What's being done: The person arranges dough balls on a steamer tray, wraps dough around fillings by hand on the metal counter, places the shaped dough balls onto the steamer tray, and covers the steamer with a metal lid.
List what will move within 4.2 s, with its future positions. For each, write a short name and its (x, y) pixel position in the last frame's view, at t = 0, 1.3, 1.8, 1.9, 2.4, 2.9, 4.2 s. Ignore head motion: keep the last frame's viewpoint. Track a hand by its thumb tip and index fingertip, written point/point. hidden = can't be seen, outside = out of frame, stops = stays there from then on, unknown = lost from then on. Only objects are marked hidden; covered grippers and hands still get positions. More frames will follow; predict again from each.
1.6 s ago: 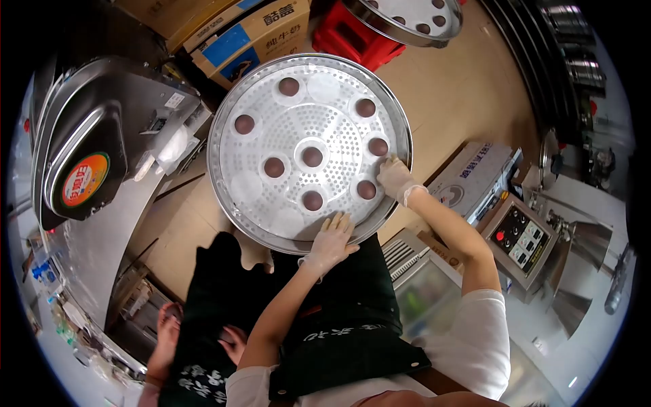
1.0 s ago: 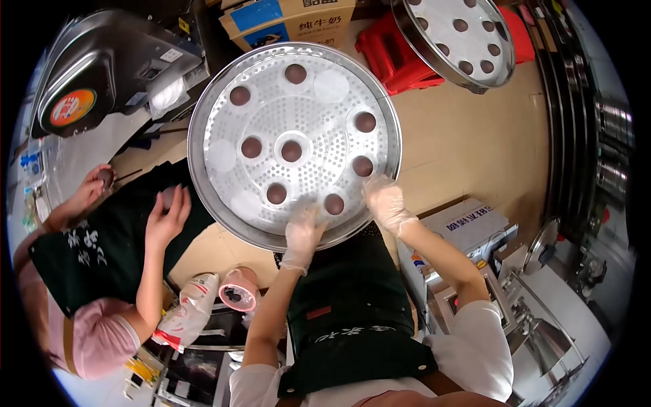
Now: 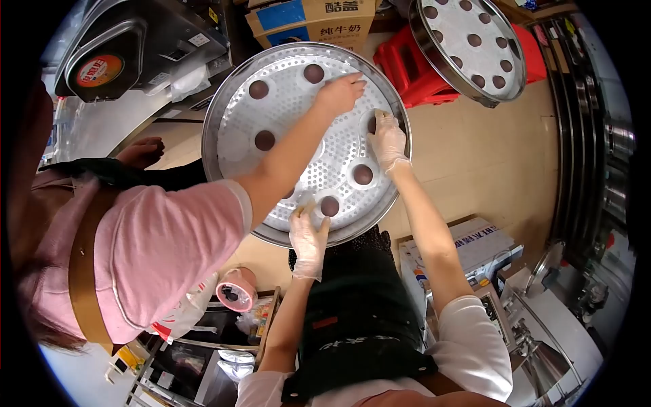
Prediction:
round white paper liner: hidden hidden hidden hidden (352, 231) (270, 63) hidden
left hand: (327, 219)/(313, 200) (244, 154)/(252, 144) (341, 114)/(345, 110) (327, 195)/(333, 183) (343, 246)/(343, 239) (268, 73)/(270, 79) (223, 83)/(231, 88)
right hand: (369, 133)/(378, 110) (373, 225)/(379, 205) (369, 230)/(375, 210) (356, 235)/(365, 213) (364, 241)/(365, 242) (455, 222)/(453, 214) (407, 227)/(406, 223)

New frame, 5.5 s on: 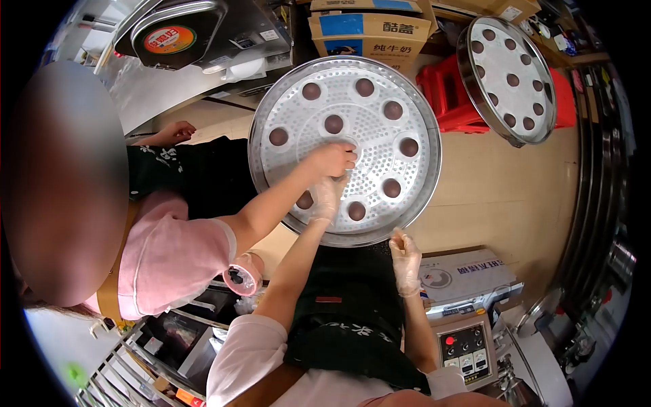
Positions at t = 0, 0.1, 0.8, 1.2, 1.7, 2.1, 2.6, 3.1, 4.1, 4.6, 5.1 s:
brown dough ball: (334, 124) (334, 124) (333, 124) (319, 137) (285, 168) stops
left hand: (347, 177)/(337, 170) (348, 177)/(339, 170) (346, 136)/(326, 115) (330, 142)/(318, 126) (297, 170)/(277, 160) (291, 146)/(280, 144) (332, 139)/(320, 125) (371, 101)/(363, 75) (402, 119)/(407, 95) (407, 168)/(404, 140) (361, 218)/(362, 197)
right hand: (392, 241)/(396, 230) (393, 244)/(397, 233) (402, 248)/(406, 237) (404, 249)/(407, 238) (392, 244)/(394, 233) (390, 245)/(393, 234) (400, 247)/(403, 237) (404, 250)/(408, 240) (416, 253)/(420, 244) (417, 253)/(422, 243) (388, 187)/(390, 178)

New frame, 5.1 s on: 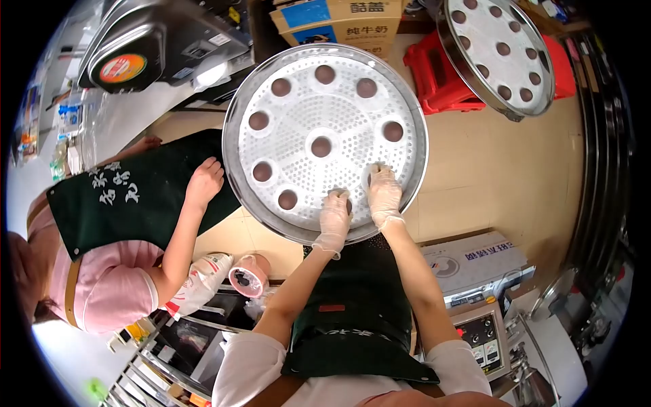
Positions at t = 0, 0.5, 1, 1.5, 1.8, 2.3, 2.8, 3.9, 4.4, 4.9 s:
round perforated steamer tray: (324, 144) (323, 145) (328, 148) (457, 137) (506, 121) (521, 82) (517, 66) (501, 47) (508, 46) (527, 42)
brown dough ball: (344, 206) (342, 206) (345, 215) (457, 215) (509, 186) (532, 134) (528, 117) (520, 93) hidden hidden
brown dough ball: (376, 178) (376, 182) (382, 189) (493, 197) (532, 175) (548, 125) (550, 107) (536, 94) hidden hidden
brown dough ball: (393, 131) (393, 131) (402, 139) (519, 153) (549, 140) (555, 96) (551, 83) (540, 65) hidden hidden
brown dough ball: (262, 171) (262, 171) (260, 172) (380, 140) (459, 115) (486, 73) (483, 50) (465, 31) hidden hidden
brown dough ball: (324, 74) (324, 74) (335, 70) (483, 63) (524, 67) (528, 36) (516, 19) (501, 5) hidden hidden
brown dough ball: (366, 88) (366, 88) (378, 89) (514, 100) (544, 98) (547, 61) (540, 46) (528, 35) hidden hidden
left hand: (350, 214)/(348, 193) (277, 222)/(267, 213) (276, 232)/(279, 213) (385, 222)/(383, 218) (464, 182)/(457, 158) (503, 121)/(475, 105) (515, 99)/(479, 94) (493, 76)/(475, 64) (510, 78)/(496, 72) (580, 82)/(577, 61)
right hand: (374, 179)/(376, 169) (388, 206)/(398, 199) (395, 222)/(396, 212) (492, 233)/(492, 221) (536, 206)/(536, 197) (555, 153)/(556, 149) (568, 97)/(564, 91) (556, 60)/(549, 62) (556, 179)/(549, 182) (535, 247)/(531, 245)

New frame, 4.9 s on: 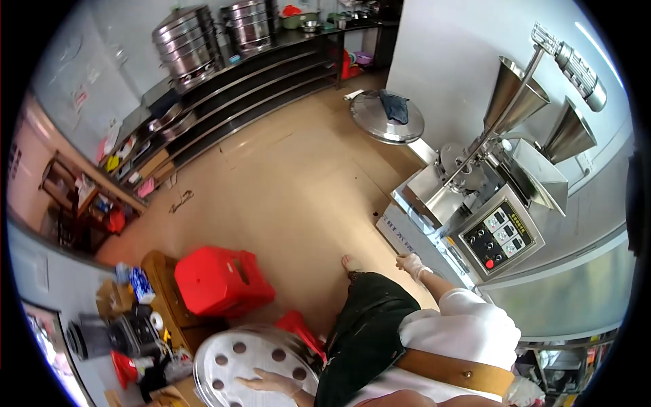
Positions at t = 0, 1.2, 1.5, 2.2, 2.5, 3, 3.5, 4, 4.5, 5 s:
metal steamer lid: (387, 116) (385, 117) (377, 116) (280, 118) (230, 216) (246, 375) (258, 390) (261, 389) stops
dark blue cloth: (394, 107) (391, 102) (389, 98) (278, 88) (213, 195) (223, 387) outside outside outside outside
left hand: (253, 371)/(236, 378) (266, 167)/(256, 169) (306, 184)/(297, 194) (353, 238)/(352, 254) (288, 235)/(293, 277) (289, 366)/(309, 373) (298, 383)/(322, 383) (299, 380)/(324, 383) (305, 385)/(319, 386) (332, 369)/(344, 367)
right hand: (396, 259)/(395, 259) (389, 101)/(397, 106) (385, 99)/(393, 101) (281, 99)/(279, 90) (215, 195)/(200, 188) (225, 387)/(212, 389) outside outside outside outside

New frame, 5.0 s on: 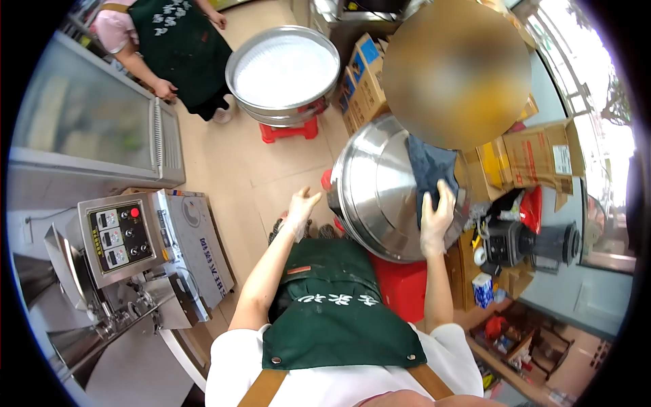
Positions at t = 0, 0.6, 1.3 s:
right hand: (427, 195)/(441, 182) (301, 196)/(304, 169) (233, 150)/(227, 131)

